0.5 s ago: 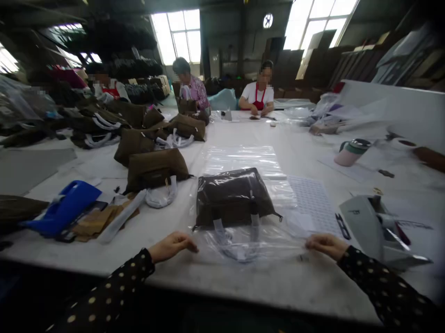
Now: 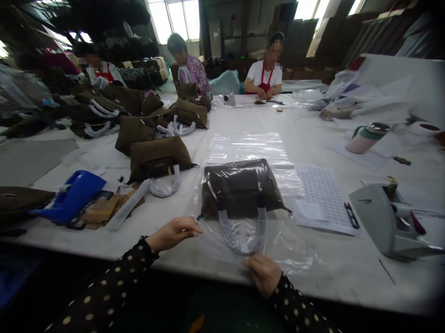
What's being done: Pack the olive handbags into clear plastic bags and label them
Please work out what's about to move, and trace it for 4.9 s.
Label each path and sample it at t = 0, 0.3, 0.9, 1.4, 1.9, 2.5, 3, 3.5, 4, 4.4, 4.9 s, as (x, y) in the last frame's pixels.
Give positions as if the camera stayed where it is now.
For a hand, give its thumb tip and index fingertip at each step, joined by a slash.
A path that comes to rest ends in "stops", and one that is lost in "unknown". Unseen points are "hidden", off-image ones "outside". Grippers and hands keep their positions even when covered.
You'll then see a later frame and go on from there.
olive handbag in clear plastic bag: (241, 196) (242, 205) (244, 204) (248, 202) (244, 196) (247, 195) (252, 196) (245, 190) (253, 187) (252, 191) (251, 191)
left hand: (197, 233)/(204, 234) (207, 185)/(208, 184) (209, 227)/(211, 232) (236, 218)/(237, 213) (253, 224)/(246, 206) (255, 224)/(247, 204) (252, 224)/(244, 206) (251, 226)/(243, 208) (253, 239)/(249, 215) (245, 251)/(249, 253) (244, 255)/(248, 256)
right hand: (245, 272)/(240, 267) (244, 264)/(239, 275) (265, 283)/(264, 292) (263, 287)/(251, 280) (380, 277)/(361, 257) outside (391, 236)/(396, 244) unknown

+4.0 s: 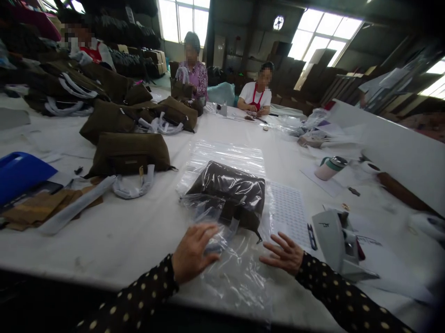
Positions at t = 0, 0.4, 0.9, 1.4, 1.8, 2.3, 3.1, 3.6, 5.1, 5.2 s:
olive handbag in clear plastic bag: (228, 199) (226, 203) (225, 203) (227, 207) (225, 210) (218, 225) (216, 225) (215, 222) hidden hidden
left hand: (218, 256)/(218, 229) (207, 270)/(212, 271) (206, 274)/(210, 275) (209, 280)/(214, 274) (192, 275)/(197, 273) (167, 270)/(173, 275) (201, 224)/(199, 227) (204, 255)/(202, 232) unknown
right hand: (273, 248)/(261, 254) (262, 242)/(252, 240) (258, 240)/(259, 231) (276, 258)/(270, 253) (255, 243)/(251, 242) (241, 250)/(243, 240) (242, 257)/(247, 253) (238, 250)/(244, 245) (394, 278)/(383, 282) (380, 278)/(380, 291)

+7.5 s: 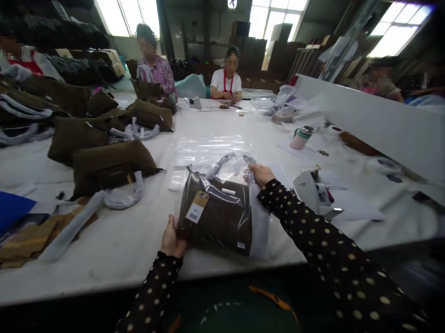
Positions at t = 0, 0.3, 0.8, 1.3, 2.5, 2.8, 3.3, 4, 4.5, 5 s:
olive handbag in clear plastic bag: (219, 213) (274, 215) hidden hidden hidden hidden hidden hidden hidden hidden
white label backing paper: hidden hidden (265, 202) (265, 202) (267, 216) (289, 232) (286, 236) (291, 249) (294, 243) (294, 242)
left hand: (175, 219)/(190, 215) (198, 205)/(210, 205) (232, 211)/(239, 217) (207, 220)/(207, 222) (304, 227)/(299, 226) (300, 209)/(303, 212) (289, 217)/(298, 215) (288, 216)/(297, 216) (287, 216)/(297, 215) (292, 221)/(297, 216)
right hand: (247, 166)/(248, 171) (382, 187)/(368, 192) unknown

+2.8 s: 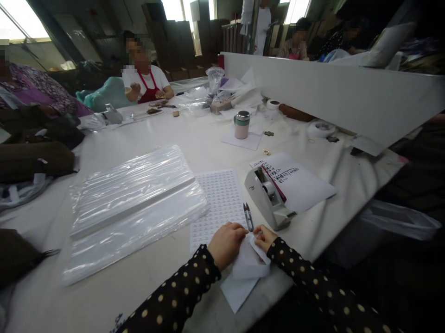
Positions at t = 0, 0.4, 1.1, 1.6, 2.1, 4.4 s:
white label backing paper: (249, 262) (248, 267) (258, 281) (257, 275) (258, 272) hidden
left hand: (247, 241)/(253, 239) (241, 247)/(251, 240) (240, 245)/(251, 240) (240, 246)/(251, 239) (246, 251)/(251, 239) unknown
right hand: (252, 243)/(255, 236) (256, 245)/(258, 243) (273, 247)/(269, 242) (265, 247)/(258, 243) (265, 236)/(263, 241) (237, 254)/(250, 235)

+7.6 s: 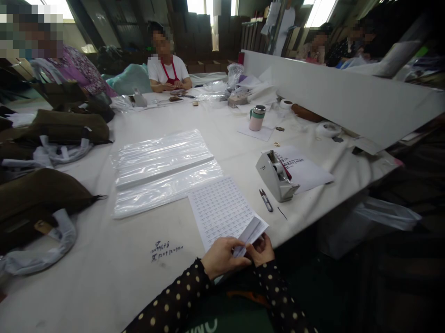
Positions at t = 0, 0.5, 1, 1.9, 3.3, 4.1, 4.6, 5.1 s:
printed label sheets: (224, 217) (223, 219) (222, 217) (227, 220) (265, 212) (226, 217) (249, 204) (247, 202)
black thread snips: (266, 201) (266, 201) (266, 201) (266, 201) hidden (264, 200) (281, 210) (266, 198)
left hand: (247, 256)/(248, 248) (235, 241)/(236, 244) (240, 248)/(243, 253) (247, 264)/(247, 242) (193, 216)/(179, 193) (205, 208)/(206, 204) (227, 194)/(229, 190) (216, 193)/(215, 198)
right hand: (248, 243)/(259, 230) (245, 242)/(258, 230) (244, 243)/(257, 229) (253, 244)/(253, 232) (294, 168)/(284, 169) (267, 204)/(265, 197) (288, 211)/(290, 203) (272, 197)/(270, 194)

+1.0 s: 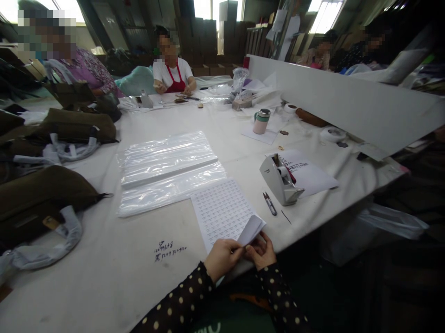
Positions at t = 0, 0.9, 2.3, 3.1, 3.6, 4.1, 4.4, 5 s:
printed label sheets: (225, 218) (231, 222) (269, 215) (229, 220) (252, 206) stops
black thread snips: (270, 204) (270, 204) hidden (267, 197) (285, 204) (269, 191) (265, 187) (253, 186)
left hand: (244, 250)/(247, 255) (251, 267)/(251, 244) (199, 216)/(185, 193) (209, 209)/(210, 205) (231, 195)/(233, 192) (221, 194)/(219, 200) (201, 220)/(201, 228) (199, 184)/(205, 178)
right hand: (248, 245)/(260, 232) (257, 246)/(257, 235) (301, 172)/(291, 173) (271, 207)/(268, 200) (292, 215)/(295, 207) (277, 201)/(275, 197) (272, 194)/(272, 192) (259, 193)/(261, 193)

